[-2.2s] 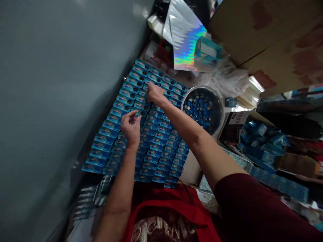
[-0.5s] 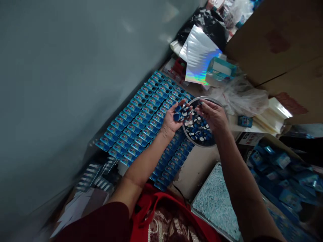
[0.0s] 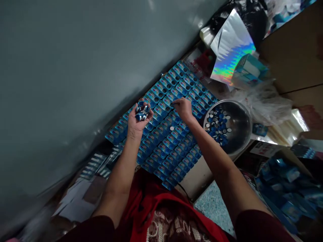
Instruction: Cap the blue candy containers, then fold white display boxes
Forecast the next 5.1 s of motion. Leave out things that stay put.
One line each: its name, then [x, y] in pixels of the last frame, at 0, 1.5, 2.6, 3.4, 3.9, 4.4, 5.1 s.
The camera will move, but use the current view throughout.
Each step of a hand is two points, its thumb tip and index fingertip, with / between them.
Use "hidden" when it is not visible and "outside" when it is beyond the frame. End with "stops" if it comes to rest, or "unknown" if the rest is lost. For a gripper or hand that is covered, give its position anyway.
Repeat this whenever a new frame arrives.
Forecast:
handful of blue caps: [142, 112] [143, 126] [148, 118] [158, 128] [154, 120] [154, 118] [151, 108]
left hand: [138, 104]/[142, 99] [139, 118]/[143, 114] [144, 110]/[148, 107] [159, 118]/[160, 119] [152, 114]/[157, 111] [152, 111]/[156, 107] [149, 99]/[153, 95]
right hand: [174, 106]/[172, 104] [170, 131]/[167, 130] [153, 90]/[159, 93] [157, 118]/[160, 115] [172, 110]/[170, 109] [168, 108]/[166, 104] [161, 91]/[163, 91]

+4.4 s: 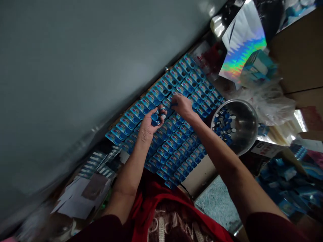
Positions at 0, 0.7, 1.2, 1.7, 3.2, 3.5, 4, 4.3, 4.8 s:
handful of blue caps: [158, 116] [155, 105] [153, 106] [163, 106] [158, 102] [158, 97] [163, 102] [166, 109] [163, 104]
left hand: [156, 108]/[161, 104] [152, 95]/[157, 91] [152, 96]/[156, 93] [162, 96]/[166, 92] [154, 92]/[157, 85] [151, 87]/[158, 82] [157, 94]/[164, 88] [165, 101]/[168, 97] [160, 94]/[166, 90]
right hand: [173, 106]/[171, 102] [165, 86]/[167, 86] [159, 100]/[162, 101] unknown

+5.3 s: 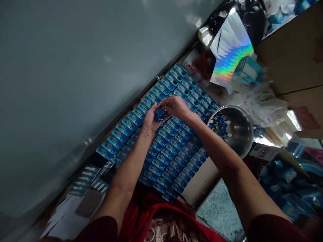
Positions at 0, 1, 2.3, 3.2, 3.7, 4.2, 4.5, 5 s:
handful of blue caps: [161, 114] [166, 94] [168, 105] [168, 102] [173, 105] [165, 103] [161, 102] [168, 115]
left hand: [157, 103]/[164, 101] [163, 83]/[171, 80] [171, 93]/[171, 89] [166, 91]/[171, 91] [170, 95]/[175, 93] [161, 91]/[168, 86] [157, 92]/[160, 86] [169, 106]/[169, 105]

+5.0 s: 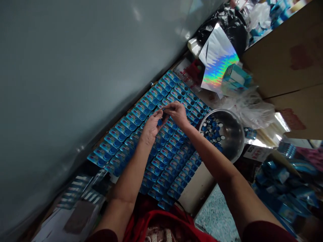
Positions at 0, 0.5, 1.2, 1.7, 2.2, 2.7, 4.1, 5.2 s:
steel bowl of caps: [222, 137] [222, 137] [222, 137] [222, 137] [222, 137] [222, 137] [195, 135] [138, 142]
handful of blue caps: [161, 119] [158, 114] [173, 105] [172, 104] [167, 104] [168, 106] hidden [193, 124]
left hand: [162, 110]/[162, 109] [163, 105]/[159, 103] [173, 97]/[173, 97] [172, 93]/[177, 92] [166, 96]/[168, 91] [166, 99]/[168, 98] [177, 194]/[175, 188] [197, 117]/[195, 119]

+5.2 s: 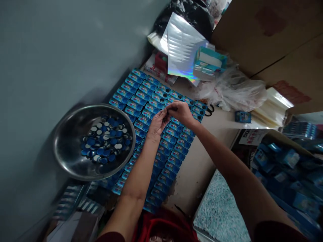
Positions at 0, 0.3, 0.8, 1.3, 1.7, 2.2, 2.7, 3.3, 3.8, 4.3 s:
handful of blue caps: [165, 116] [158, 106] [155, 106] [156, 110] [151, 108] hidden hidden hidden hidden hidden
handful of blue caps: hidden hidden hidden hidden hidden hidden hidden [99, 138] [97, 151] [83, 157]
left hand: [167, 108]/[166, 110] [156, 101]/[159, 98] [156, 103]/[156, 98] [153, 102]/[158, 98] [138, 98]/[150, 93] [155, 110]/[159, 107] [118, 146]/[105, 126] [106, 140]/[104, 136] [96, 133]/[101, 138] [75, 140]/[83, 144]
right hand: [169, 110]/[165, 109] [171, 88]/[168, 87] [164, 93]/[164, 90] [167, 96]/[166, 95] [165, 93]/[166, 88] [165, 105]/[163, 104] [162, 94]/[167, 94] [166, 106]/[171, 108] [105, 127]/[114, 129] [117, 133]/[116, 134]

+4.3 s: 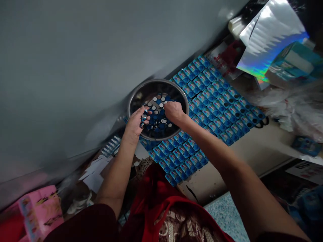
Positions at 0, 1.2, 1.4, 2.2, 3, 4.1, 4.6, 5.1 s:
handful of blue caps: [145, 118] [142, 120] [144, 120] [145, 119] [146, 115] [149, 116] [149, 114] [157, 121]
small pale scrap strip: hidden hidden hidden hidden [157, 133] [201, 189] hidden hidden
left hand: [145, 104]/[147, 109] [142, 106]/[146, 110] [145, 106]/[149, 111] [143, 104]/[150, 108] [143, 100]/[149, 105] [149, 100]/[155, 107] [150, 103]/[155, 106] [161, 109]/[164, 113]
right hand: [168, 110]/[165, 111] [168, 113]/[167, 113] [173, 112]/[171, 113] [171, 111]/[169, 113] [159, 137]/[159, 139] [207, 194]/[207, 199] unknown

